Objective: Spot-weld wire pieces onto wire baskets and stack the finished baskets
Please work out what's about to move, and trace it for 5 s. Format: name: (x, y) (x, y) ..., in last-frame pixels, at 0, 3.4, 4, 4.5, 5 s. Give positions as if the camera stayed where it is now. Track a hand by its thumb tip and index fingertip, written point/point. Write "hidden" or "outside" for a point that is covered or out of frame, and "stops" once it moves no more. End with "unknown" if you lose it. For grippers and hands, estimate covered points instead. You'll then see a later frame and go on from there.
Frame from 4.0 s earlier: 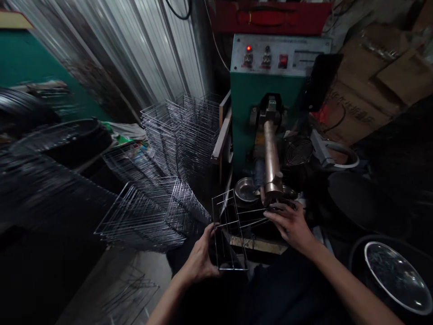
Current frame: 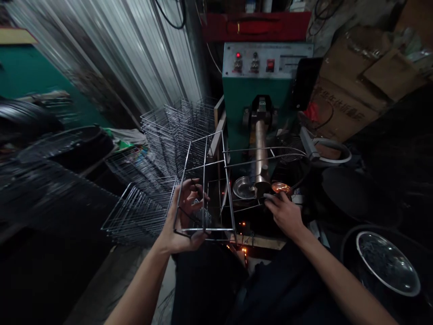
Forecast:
wire basket: hidden (146, 214) (202, 226) (245, 235) (238, 224)
curved wire piece: hidden hidden hidden (431, 317) (303, 214)
left hand: (208, 231)/(193, 183) (144, 224)/(145, 189) unknown

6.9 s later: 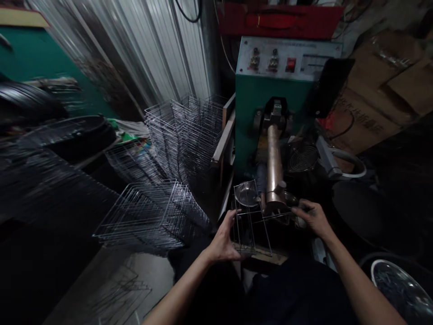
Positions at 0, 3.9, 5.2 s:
wire basket: (252, 221) (255, 217) (255, 240)
left hand: (246, 257)/(238, 211) (247, 251)/(241, 207) (248, 286)/(238, 234)
right hand: (291, 208)/(304, 216) (324, 193)/(338, 205) unknown

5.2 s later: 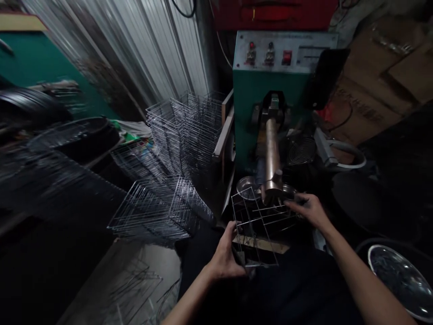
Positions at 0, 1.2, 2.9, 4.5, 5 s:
wire basket: (256, 227) (260, 222) (237, 270) (260, 224) (260, 220)
left hand: (250, 268)/(239, 222) (253, 257)/(244, 215) outside/(216, 244) (251, 260)/(239, 212) (252, 256)/(240, 208)

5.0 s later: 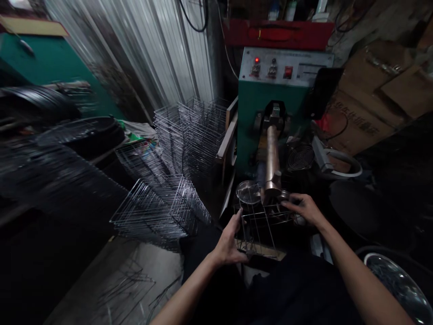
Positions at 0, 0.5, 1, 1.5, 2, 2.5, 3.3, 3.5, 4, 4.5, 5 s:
wire basket: (259, 221) (259, 220) (258, 222) (256, 216) (256, 211) (255, 212) outside outside outside outside outside
left hand: (250, 256)/(240, 209) (251, 254)/(241, 207) (248, 255)/(249, 216) (250, 248)/(246, 209) (249, 240)/(246, 205) (249, 239)/(247, 205) outside (217, 287)/(220, 262) (250, 224)/(251, 227) (249, 214)/(249, 219) (251, 208)/(248, 214)
right hand: (282, 202)/(292, 209) (285, 201)/(292, 205) (290, 207)/(297, 213) (281, 202)/(288, 206) (279, 197)/(286, 202) (291, 189)/(293, 198) (303, 232)/(295, 229) (281, 242)/(273, 238) (281, 229)/(276, 222) (279, 220)/(275, 217) (278, 214)/(275, 214)

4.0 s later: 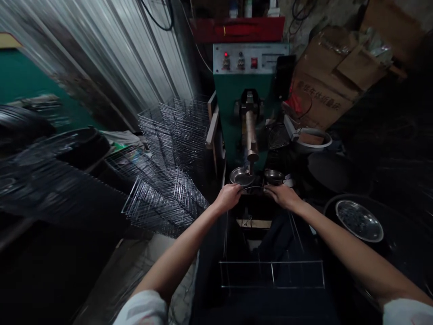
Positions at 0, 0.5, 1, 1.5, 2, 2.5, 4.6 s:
wire basket: (271, 266) (265, 262) (267, 259) (270, 254) (272, 253) (272, 251) (232, 211)
left hand: (241, 192)/(243, 194) (239, 184)/(240, 188) (239, 179)/(238, 184) (240, 177)/(239, 182) (239, 177)/(240, 182) (241, 178)/(241, 183) (238, 239)/(223, 212)
right hand: (267, 192)/(263, 189) (263, 185)/(261, 184) (262, 180)/(260, 182) (263, 179)/(262, 181) (262, 179)/(262, 183) (262, 178)/(263, 182) (351, 217)/(359, 219)

